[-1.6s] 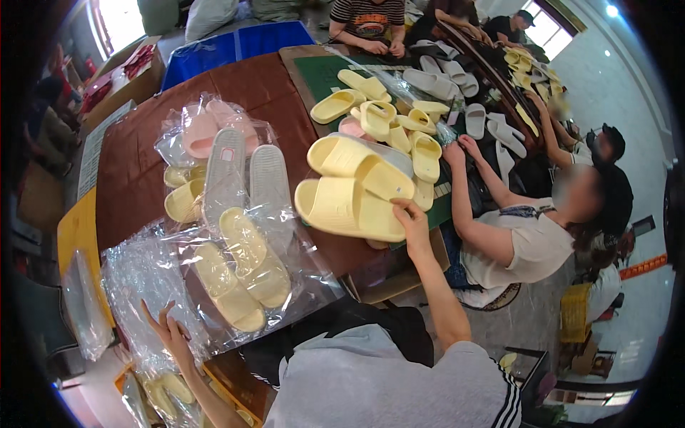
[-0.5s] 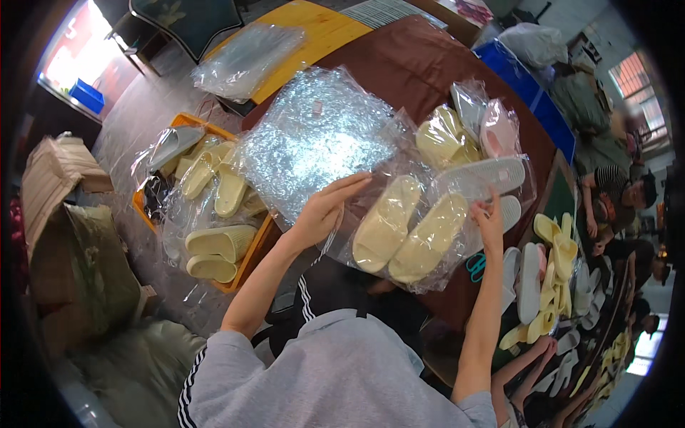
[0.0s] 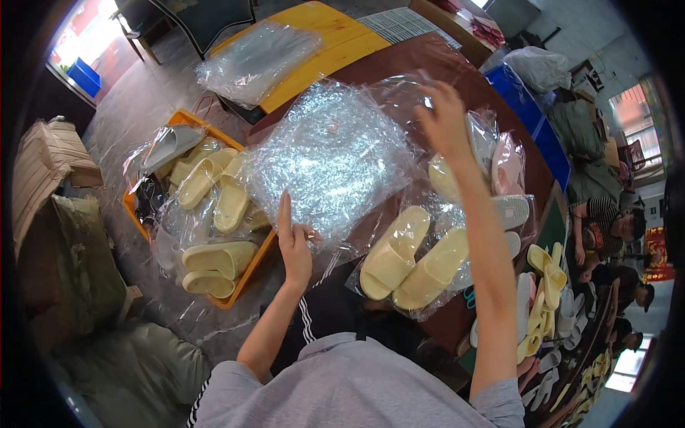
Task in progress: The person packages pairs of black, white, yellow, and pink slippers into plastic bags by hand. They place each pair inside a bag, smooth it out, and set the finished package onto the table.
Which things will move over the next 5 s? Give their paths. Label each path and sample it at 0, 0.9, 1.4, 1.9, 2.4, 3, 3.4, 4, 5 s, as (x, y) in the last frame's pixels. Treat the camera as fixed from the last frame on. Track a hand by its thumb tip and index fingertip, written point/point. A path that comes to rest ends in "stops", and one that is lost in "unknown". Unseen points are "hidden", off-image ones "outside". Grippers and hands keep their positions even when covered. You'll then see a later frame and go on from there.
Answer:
pair of yellow slippers: (414, 260) (414, 260) (413, 262) (416, 276) (391, 268) (391, 279) (383, 275) (388, 282) (453, 323)
clear plastic bag: (359, 160) (339, 166) stops
clear plastic bag: (413, 262) (413, 262) (413, 260) (413, 272) (393, 267) (387, 274) (375, 265) (367, 267) (386, 268)
left hand: (299, 227)/(284, 195) (312, 185)/(304, 156) (359, 302)/(344, 297) (362, 277)/(365, 273) (363, 265)/(353, 245) (351, 260)/(348, 243) (344, 250)/(344, 238) (345, 235)/(347, 232) (353, 254)/(365, 243)
right hand: (417, 112)/(417, 94) (382, 142)/(388, 125) (425, 290)/(431, 278) (424, 304)/(427, 300) (464, 293)/(460, 287) (430, 306)/(441, 274) (426, 280)/(428, 260) (417, 322)/(418, 291) (449, 348)/(458, 336)

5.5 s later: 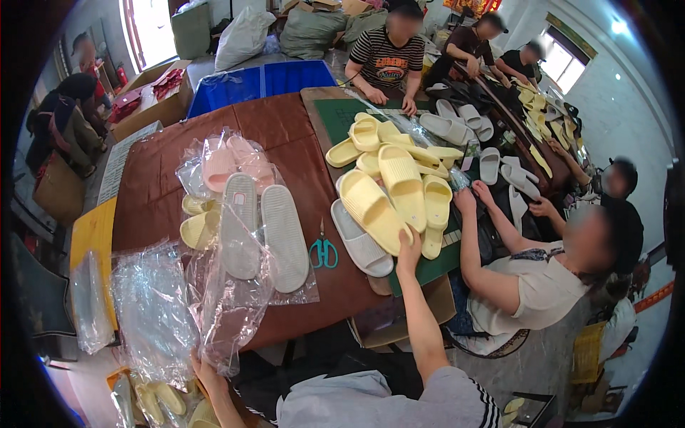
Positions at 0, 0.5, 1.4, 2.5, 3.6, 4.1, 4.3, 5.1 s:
pair of yellow slippers: (387, 198) (363, 143) (329, 165) stops
pair of light gray slippers: (262, 231) (262, 231) (262, 231) (262, 231) (262, 231) (256, 239) (278, 224) (271, 284)
clear plastic bag: (230, 310) (246, 288) (212, 317) (235, 295) (242, 316) (146, 297) (153, 306) (153, 315)
clear plastic bag: (268, 241) (268, 241) (268, 241) (268, 241) (268, 241) (254, 257) (277, 241) (281, 291)
left hand: (205, 353)/(197, 341) (212, 354)/(201, 338) (220, 370)/(218, 362) (229, 360)/(228, 356) (192, 328)/(197, 315) (128, 357)/(131, 349) (132, 363)/(134, 360) (304, 359)/(268, 326)
right hand: (401, 231)/(405, 225) (379, 166)/(389, 157) (167, 279)/(166, 271) (313, 284)/(318, 259) (261, 235)/(257, 220) (236, 199)/(232, 178) (283, 206)/(297, 180) (274, 260)/(288, 232)

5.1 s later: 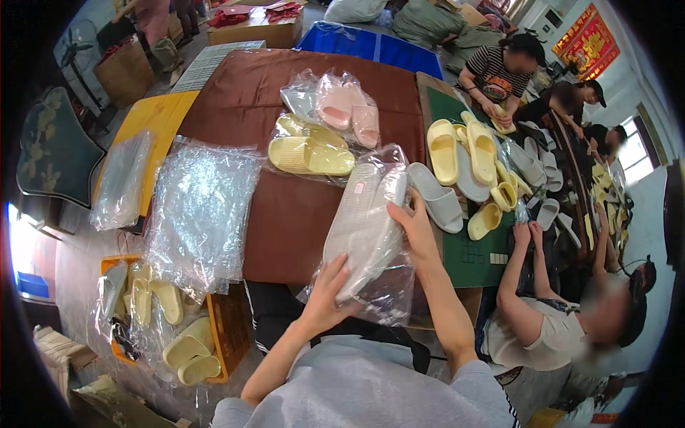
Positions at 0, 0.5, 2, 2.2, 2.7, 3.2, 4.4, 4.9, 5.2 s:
pair of light gray slippers: (366, 227) (324, 242) (476, 170) (496, 153) (477, 142) stops
pair of yellow slippers: (309, 148) (309, 148) (309, 148) (309, 148) (309, 148) (309, 148) (315, 146) (313, 256) (321, 262)
clear plastic bag: (366, 238) (324, 245) (310, 247) (326, 238) (325, 244) (296, 232) (208, 202) (207, 212) (207, 212)
clear plastic bag: (311, 150) (311, 150) (311, 150) (311, 150) (311, 150) (311, 150) (322, 150) (324, 256) (327, 262)
left hand: (358, 310)/(347, 265) (276, 265)/(271, 256) (237, 258)/(248, 254) (252, 252)/(262, 244) (274, 269)/(278, 258) (228, 254)/(245, 253) (219, 236)/(212, 221) (277, 267)/(286, 261) (285, 271)/(279, 264)
right hand: (391, 205)/(401, 188) (399, 225)/(391, 220) (505, 210)/(505, 203) (507, 179)/(511, 178) (370, 188)/(383, 170) (343, 149)/(335, 139) (305, 152)/(315, 148) (362, 250)/(361, 243) (400, 236)/(404, 222)

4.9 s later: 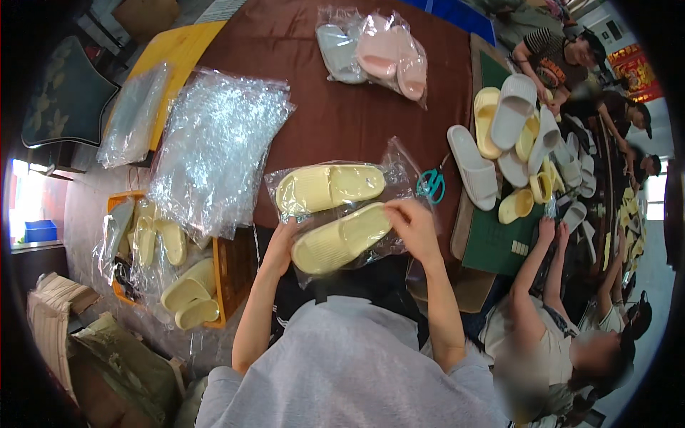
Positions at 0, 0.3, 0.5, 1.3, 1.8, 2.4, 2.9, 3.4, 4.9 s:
pair of yellow slippers: (334, 212) (341, 218) (338, 219) (332, 218) (368, 231) (514, 221) (504, 227) stops
pair of pink slippers: (392, 55) (392, 55) (392, 55) (392, 55) (392, 55) (392, 55) (392, 55) (392, 55) (322, 219)
clear plastic bag: (345, 212) (350, 218) (350, 218) (342, 214) (363, 224) (261, 116) (213, 147) (225, 142) (221, 146)
clear plastic bag: (393, 57) (393, 57) (393, 57) (393, 57) (393, 57) (393, 57) (393, 57) (393, 57) (326, 223)
left hand: (291, 218)/(303, 212) (300, 223)/(295, 213) (295, 222)/(291, 214) (288, 214)/(285, 202) (284, 194)/(291, 198) (160, 178)/(171, 172) (166, 199)/(147, 202) (211, 179)/(196, 163) (275, 225)/(276, 212)
right hand: (389, 215)/(388, 206) (429, 204)/(436, 190) (420, 217)/(408, 215) (369, 230)/(366, 197) (400, 258)/(402, 239) (501, 235)/(505, 235) (356, 175)/(346, 156) (258, 167)/(253, 144) (384, 170)/(381, 172)

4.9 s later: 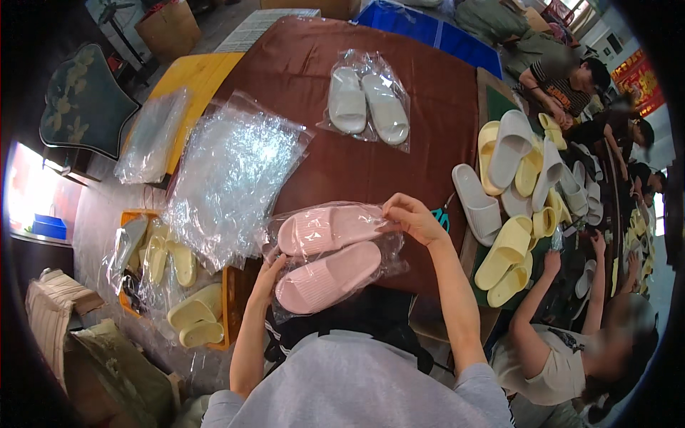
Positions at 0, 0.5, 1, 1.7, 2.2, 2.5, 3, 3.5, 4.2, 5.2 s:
pair of pink slippers: (330, 254) (336, 255) (345, 275) (377, 281) (493, 258) (542, 214) (541, 190) stops
clear plastic bag: (334, 257) (338, 257) (348, 272) (357, 261) (343, 216) (345, 225) (353, 235) (352, 231) (341, 223) (226, 182)
left hand: (285, 256)/(286, 244) (300, 282)/(284, 243) (298, 287)/(294, 243) (295, 230)/(298, 239) (254, 225)/(249, 204) (276, 246)/(272, 233) (293, 261)/(290, 233) (303, 288)/(312, 267) (278, 268)/(283, 248) (204, 249)/(179, 230)
right hand: (391, 208)/(388, 210) (378, 232)/(392, 221) (382, 299)/(394, 253) (398, 310)/(417, 287) (492, 302)/(513, 298) (541, 242)/(556, 247) (517, 217)/(532, 205) (344, 178)/(344, 179) (425, 259)/(433, 250) (286, 146)/(280, 131)

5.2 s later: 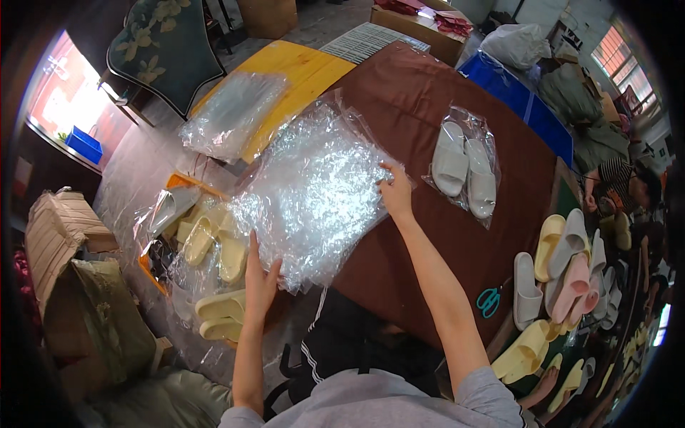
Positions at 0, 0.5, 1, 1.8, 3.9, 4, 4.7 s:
pair of light gray slippers: (466, 167) (466, 167) (463, 204) (403, 303) (562, 248) stops
clear plastic bag: (466, 165) (466, 165) (464, 198) (407, 305) (414, 279) (415, 278) (370, 229)
left hand: (272, 263)/(248, 235) (319, 239)/(308, 209) (351, 265)/(342, 242) (357, 271)/(360, 262) (354, 298)/(380, 277) (359, 299)/(383, 281) (284, 245)/(277, 207)
right hand: (382, 183)/(380, 166) (407, 190)/(414, 171) (457, 240)/(460, 235) (469, 336)/(461, 331) (468, 263)/(461, 241) (462, 254)/(453, 233) (402, 149)/(395, 135)

